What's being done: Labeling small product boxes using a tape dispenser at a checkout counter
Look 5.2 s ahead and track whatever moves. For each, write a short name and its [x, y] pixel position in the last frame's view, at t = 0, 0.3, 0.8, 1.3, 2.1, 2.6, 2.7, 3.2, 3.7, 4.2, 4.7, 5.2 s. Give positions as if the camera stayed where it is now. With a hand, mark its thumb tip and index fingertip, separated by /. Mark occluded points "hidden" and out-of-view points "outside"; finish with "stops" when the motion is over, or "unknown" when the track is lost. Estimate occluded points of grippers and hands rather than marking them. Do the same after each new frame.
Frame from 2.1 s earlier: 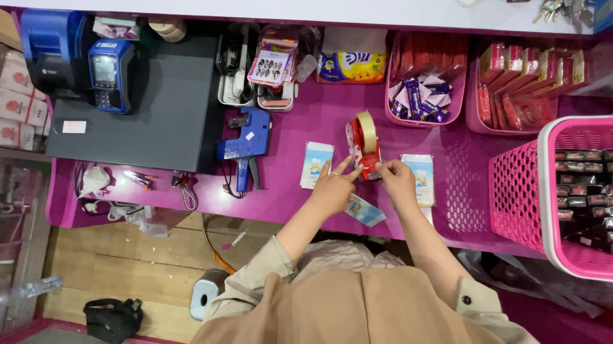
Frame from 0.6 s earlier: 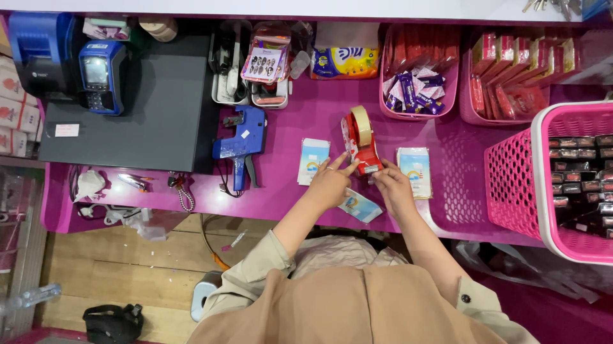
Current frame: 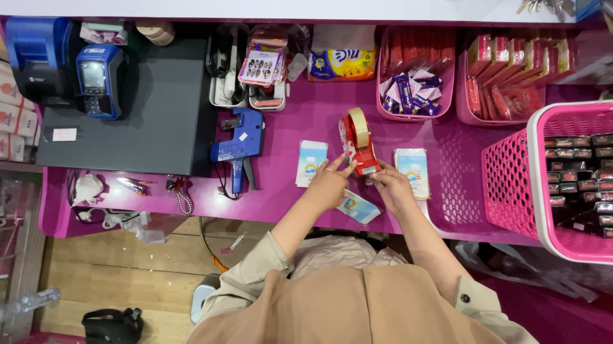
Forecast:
blue and white rainbow packet: [359, 208] [358, 208] [358, 208] [358, 208] [358, 208] [347, 182] [352, 177] [366, 178] [361, 189] [361, 190] [359, 196] [357, 200]
left hand: [345, 197]/[345, 190] [345, 197]/[345, 190] [345, 198]/[345, 190] [345, 198]/[345, 189] [345, 199]/[346, 191] [330, 180]/[332, 175] [332, 177]/[335, 167] [347, 190]/[351, 169] [357, 186]/[364, 177] [360, 185]/[364, 181] [356, 190]/[357, 196] [355, 195]/[353, 204]
right hand: [373, 176]/[372, 177] [374, 175]/[373, 177] [369, 175]/[371, 178] [369, 174]/[372, 178] [366, 184]/[370, 180] [395, 173]/[398, 163] [392, 174]/[403, 141] [391, 181]/[401, 163] [392, 190]/[400, 168] [380, 193]/[382, 182] [373, 201]/[377, 188] [371, 204]/[375, 192]

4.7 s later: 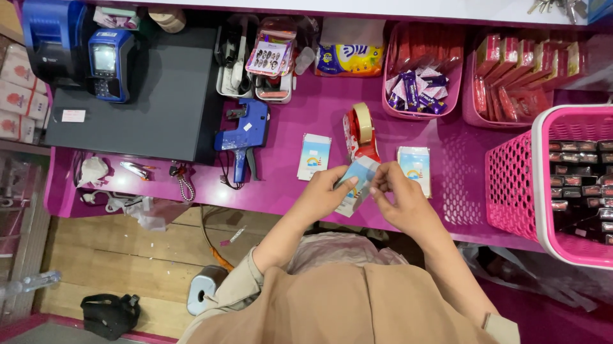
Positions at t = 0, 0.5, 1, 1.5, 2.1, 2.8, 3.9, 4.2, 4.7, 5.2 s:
blue and white rainbow packet: [356, 185] [354, 188] [354, 190] [356, 188] [356, 180] [387, 165] [412, 171] stops
left hand: [353, 180]/[354, 186] [353, 185]/[350, 193] [353, 189]/[351, 196] [355, 190]/[350, 197] [351, 177]/[349, 184] [372, 166]/[375, 159] [392, 181]/[396, 166] [322, 167]/[316, 156] [309, 179]/[297, 165] [307, 176]/[303, 167]
right hand: [371, 192]/[375, 179] [368, 195]/[373, 183] [366, 196]/[372, 184] [364, 192]/[376, 184] [364, 180]/[380, 179] [408, 163]/[406, 163] [421, 160]/[420, 154] [362, 171]/[356, 168] [320, 185]/[320, 168] [318, 180]/[322, 167]

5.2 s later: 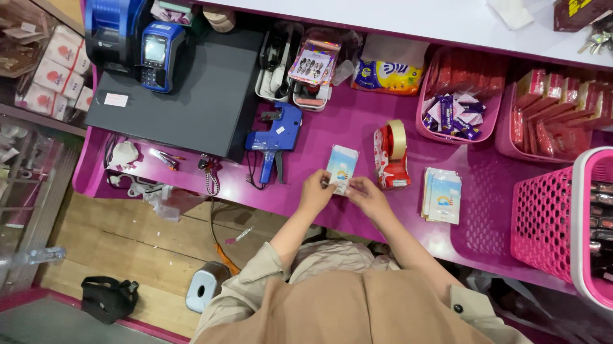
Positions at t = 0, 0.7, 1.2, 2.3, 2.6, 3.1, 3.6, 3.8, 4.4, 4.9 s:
blue and white rainbow packet: [340, 169] [373, 212] [381, 221] stops
left hand: [335, 186]/[332, 177] [367, 204]/[368, 201] [380, 209]/[380, 203] [375, 209]/[375, 201] stops
right hand: [347, 192]/[352, 179] [411, 177]/[419, 172] [406, 175]/[405, 173] [408, 182]/[405, 183] [408, 183]/[406, 187] [406, 187]/[406, 189] [403, 187]/[404, 191] [403, 187]/[404, 191] [397, 188]/[403, 188] [394, 191]/[403, 188]

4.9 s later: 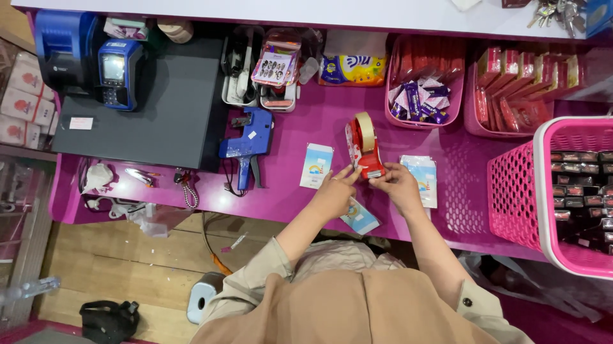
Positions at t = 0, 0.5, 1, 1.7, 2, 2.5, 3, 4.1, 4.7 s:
blue and white rainbow packet: [359, 217] [359, 217] [358, 217] [357, 216] [358, 217] [357, 217] [336, 178] [374, 179] [374, 178]
left hand: [351, 205]/[351, 198] [351, 205]/[352, 197] [351, 205]/[351, 197] [351, 204]/[350, 197] [351, 204]/[350, 197] [351, 204]/[350, 197] [324, 178]/[325, 169] [368, 189]/[370, 169] [368, 188]/[373, 168]
right hand: [369, 183]/[378, 179] [369, 182]/[378, 181] [371, 181]/[377, 184] [370, 181]/[379, 181] [370, 181]/[379, 181] [368, 185]/[373, 184] [396, 176]/[394, 175] [393, 179]/[393, 165] [392, 177]/[393, 162]

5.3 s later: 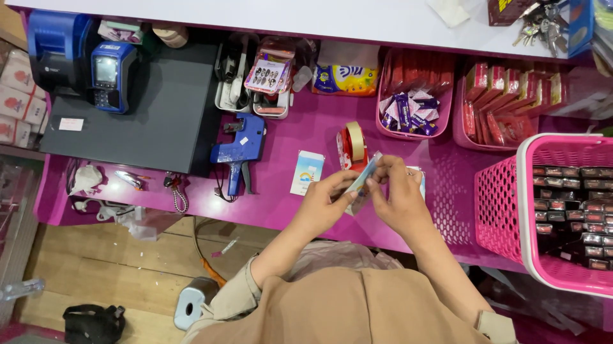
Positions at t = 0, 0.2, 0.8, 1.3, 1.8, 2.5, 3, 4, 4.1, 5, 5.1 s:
blue and white rainbow packet: [362, 183] [361, 183] [369, 182] [399, 186] [415, 194] [408, 189] stops
blue and white rainbow packet: [306, 173] [306, 173] [306, 173] [306, 173] [306, 173] [308, 170] [309, 173] [323, 191] [324, 191] [315, 182] [326, 190]
left hand: [357, 194]/[363, 173] [354, 193]/[363, 175] [356, 189]/[367, 176] [385, 193]/[393, 177] [409, 210]/[410, 193] [326, 183]/[324, 176] [303, 185]/[296, 175] [307, 190]/[306, 186] [311, 191]/[308, 186] [304, 189]/[304, 182] [305, 193]/[310, 189]
right hand: [371, 183]/[378, 167] [369, 184]/[378, 166] [377, 181]/[401, 173] [405, 199]/[418, 173] [424, 199]/[433, 191] [362, 191]/[364, 180] [314, 195]/[325, 181] [319, 191]/[328, 186] [321, 195]/[331, 188] [344, 200]/[341, 202] [361, 199]/[355, 205]

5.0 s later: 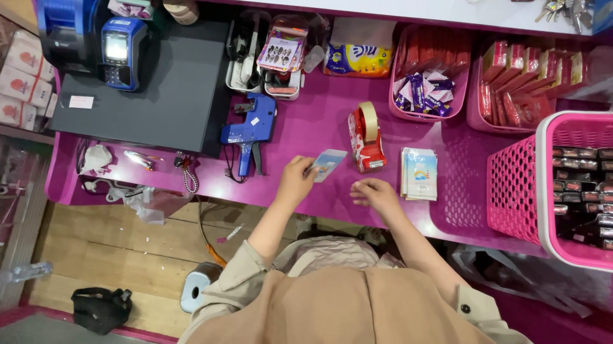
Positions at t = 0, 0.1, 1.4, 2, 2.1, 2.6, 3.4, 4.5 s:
blue and white rainbow packet: [327, 165] [339, 173] [361, 194] stops
left hand: [317, 171]/[318, 163] [319, 174]/[324, 170] [353, 187]/[360, 181] stops
right hand: [357, 182]/[354, 184] [374, 181]/[368, 188] [376, 154]/[378, 155] [380, 156]/[383, 155] [381, 160]/[382, 158] [381, 166]/[383, 169] stops

